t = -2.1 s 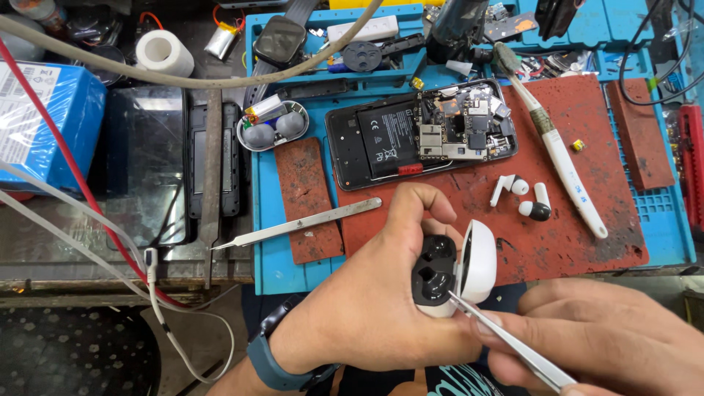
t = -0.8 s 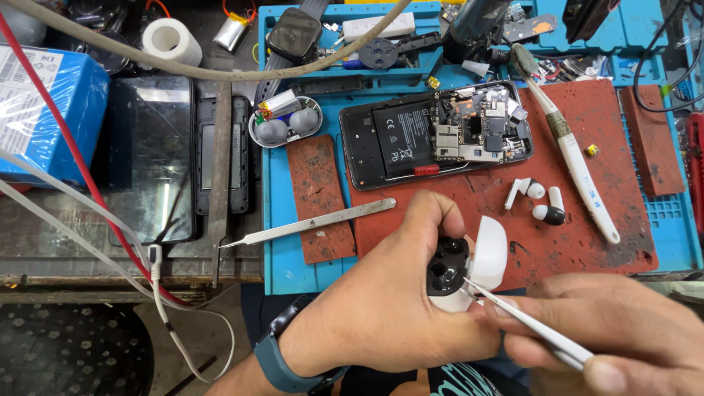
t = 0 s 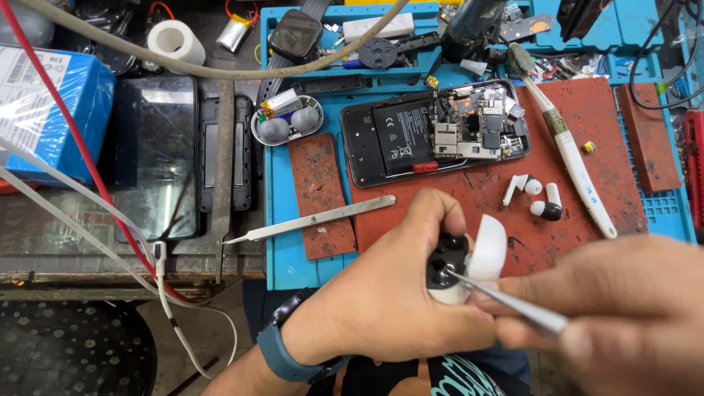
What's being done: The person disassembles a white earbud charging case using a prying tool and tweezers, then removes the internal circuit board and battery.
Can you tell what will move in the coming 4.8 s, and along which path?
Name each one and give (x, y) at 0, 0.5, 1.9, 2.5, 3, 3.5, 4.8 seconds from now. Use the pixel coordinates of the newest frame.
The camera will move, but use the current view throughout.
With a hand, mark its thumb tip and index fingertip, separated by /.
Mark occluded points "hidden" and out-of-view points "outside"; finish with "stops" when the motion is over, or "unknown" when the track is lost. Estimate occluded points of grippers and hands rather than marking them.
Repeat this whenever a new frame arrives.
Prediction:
white earbud case shell: (448, 290) (445, 286) (459, 311) (458, 313) (454, 298) (473, 298) (415, 291)
white earbud case lid: (487, 250) (482, 244) (502, 266) (501, 266) (496, 257) (506, 250) (453, 252)
black case insert with green circuit board: (447, 262) (443, 258) (460, 281) (459, 280) (452, 266) (468, 273) (416, 271)
metal tweezers: (517, 305) (520, 312) (547, 332) (552, 351) (523, 339) (685, 287) (610, 132)
left hand: (486, 328)/(455, 233) (502, 322)/(453, 231) (517, 353)/(460, 241) (512, 350)/(462, 240) (511, 338)/(462, 230) (528, 320)/(456, 216) (456, 298)/(409, 219)
right hand: (572, 336)/(512, 289) (575, 359)/(497, 306) (533, 351)/(505, 335) (525, 346)/(531, 334) (562, 372)/(503, 311) outside/(639, 281) (528, 217)/(518, 190)

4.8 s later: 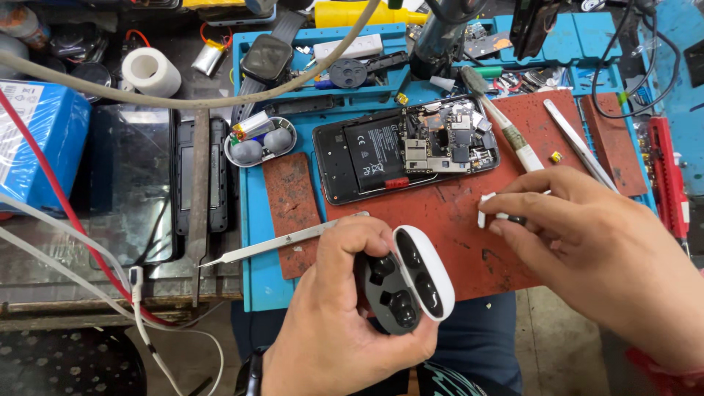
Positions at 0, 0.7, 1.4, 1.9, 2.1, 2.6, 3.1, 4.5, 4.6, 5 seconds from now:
white earbud case shell: (387, 312) (428, 284) (412, 271) (416, 271) (417, 273) (418, 277) (414, 275) (417, 276) (420, 276) (422, 271)
white earbud case lid: (424, 272) (449, 238) (455, 266) (450, 263) (451, 264) (451, 262) (451, 262) (445, 222) (445, 220) (449, 234)
black case insert with green circuit board: (388, 293) (432, 264) (424, 270) (426, 270) (424, 271) (423, 268) (421, 265) (437, 262) (446, 264) (508, 256)
pair of white earbuds: (500, 212) (574, 110) stops
left hand: (430, 318)/(379, 241) (451, 277)/(426, 214) (447, 292)/(385, 196) (446, 298)/(401, 194) (446, 299)/(407, 201) (436, 297)/(415, 203) (440, 315)/(402, 207) (440, 308)/(426, 219) (445, 311)/(425, 221) (447, 307)/(421, 219)
right hand: (501, 231)/(490, 205) (497, 243)/(501, 192) (462, 315)/(422, 224) (465, 308)/(429, 222) (459, 306)/(431, 222) (457, 302)/(434, 219) (457, 303)/(436, 217) (470, 304)/(460, 214) (481, 305)/(474, 214) (527, 301)/(546, 205)

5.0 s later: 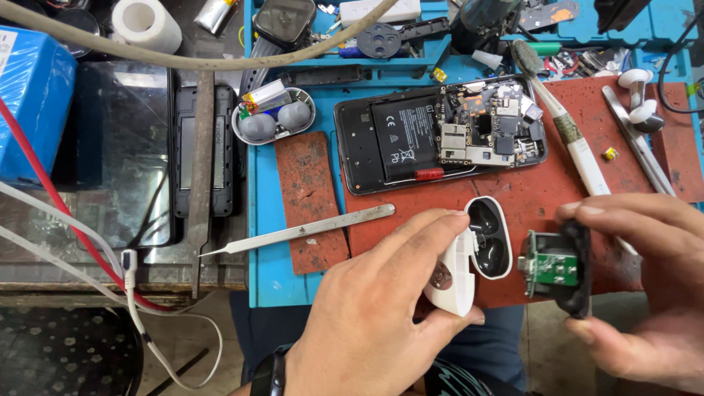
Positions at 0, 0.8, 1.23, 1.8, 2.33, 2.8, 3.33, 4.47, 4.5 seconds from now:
white earbud case shell: (452, 276) (453, 269) (448, 274) (436, 271) (452, 271) (447, 275) (457, 266) outside outside
white earbud case lid: (488, 238) (488, 238) (488, 238) (496, 242) (515, 264) (487, 287) (502, 278) outside outside
black case insert with green circuit board: (558, 267) (584, 212) stops
left hand: (478, 317)/(456, 219) (482, 318)/(449, 207) (479, 321)/(451, 209) (470, 318)/(432, 214) (478, 314)/(454, 207) (461, 318)/(434, 196) (461, 315)/(435, 166) (466, 321)/(441, 181) (468, 321)/(443, 178)
right hand: (562, 313)/(597, 209) (577, 283)/(607, 190) (530, 287)/(542, 195) (509, 292)/(500, 203) (501, 293)/(516, 222) (479, 335)/(482, 274) (476, 329)/(475, 261) outside outside

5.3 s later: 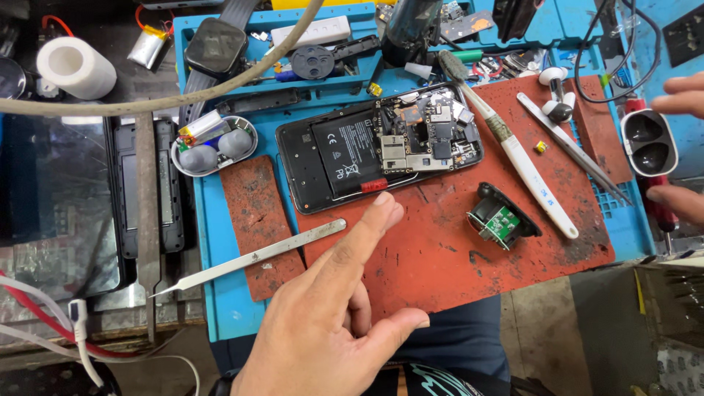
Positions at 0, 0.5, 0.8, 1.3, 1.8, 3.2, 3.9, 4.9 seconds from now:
black case insert with green circuit board: (502, 219) (500, 217) (505, 243) (416, 301) (403, 301) (415, 276) (409, 276) (430, 275)
small silver battery: hidden hidden (509, 257) (445, 293) (440, 297) (430, 276) hidden hidden
left hand: (419, 329)/(382, 199) (415, 312)/(385, 207) (412, 314)/(385, 217) (421, 342)/(410, 266) (414, 342)/(405, 278) (421, 318)/(406, 254) (440, 318)/(420, 255) (451, 315)/(428, 259)

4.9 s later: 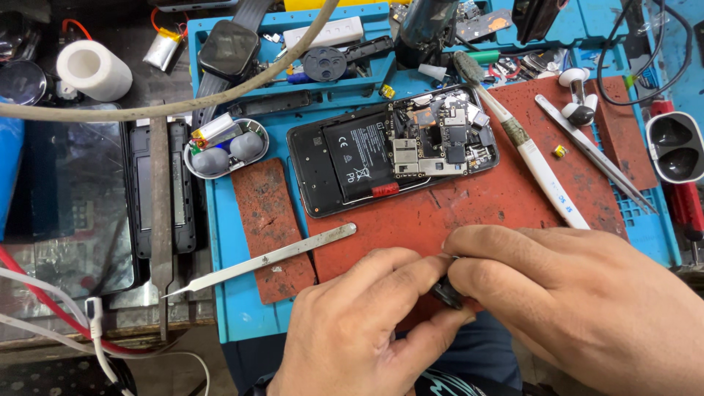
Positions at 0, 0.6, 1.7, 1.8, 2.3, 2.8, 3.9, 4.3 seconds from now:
black case insert with green circuit board: (448, 288) (430, 277) (433, 291) (435, 291) (436, 293) (439, 292) stops
metal tweezers: (594, 152) (594, 152) (594, 152) (594, 152) (667, 270) (587, 356) (498, 344) (490, 340)
left hand: (467, 324)/(443, 266) (455, 342)/(407, 209) (456, 340)/(433, 249) (456, 338)/(431, 246) (458, 333)/(426, 245) (460, 324)/(430, 244) (457, 335)/(426, 248) (456, 334)/(424, 249)
right hand: (499, 329)/(462, 275) (465, 309)/(435, 237) (634, 179)/(660, 144) (608, 182)/(625, 144) (689, 256)/(665, 239) (514, 331)/(583, 293) (469, 345)/(481, 349) (462, 343)/(478, 348)

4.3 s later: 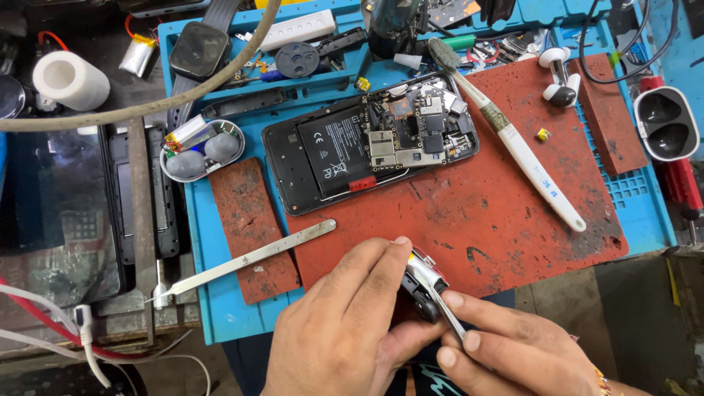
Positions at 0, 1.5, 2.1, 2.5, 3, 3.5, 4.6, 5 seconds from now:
black case insert with green circuit board: (420, 289) (418, 290) (422, 286) (420, 286) (417, 290) (415, 291) (401, 284) (403, 282)
small silver battery: (424, 272) (424, 273) (424, 266) (422, 267) (419, 269) (417, 268) (417, 271) (478, 241)
metal tweezers: (463, 334) (519, 351) (474, 329) (458, 321) (454, 324) (452, 324) (464, 304) (552, 279)
left hand: (437, 329)/(400, 245) (436, 331)/(401, 242) (441, 318)/(395, 234) (437, 325)/(394, 237) (434, 329)/(394, 239) (434, 326)/(394, 237) (393, 335)/(377, 204) (412, 329)/(389, 209)
right hand: (447, 337)/(461, 343) (475, 319)/(517, 310) (449, 323)/(467, 308) (444, 335)/(458, 315) (449, 340)/(448, 324) (448, 338)/(453, 322) (423, 295)/(447, 282) (503, 241)/(540, 251)

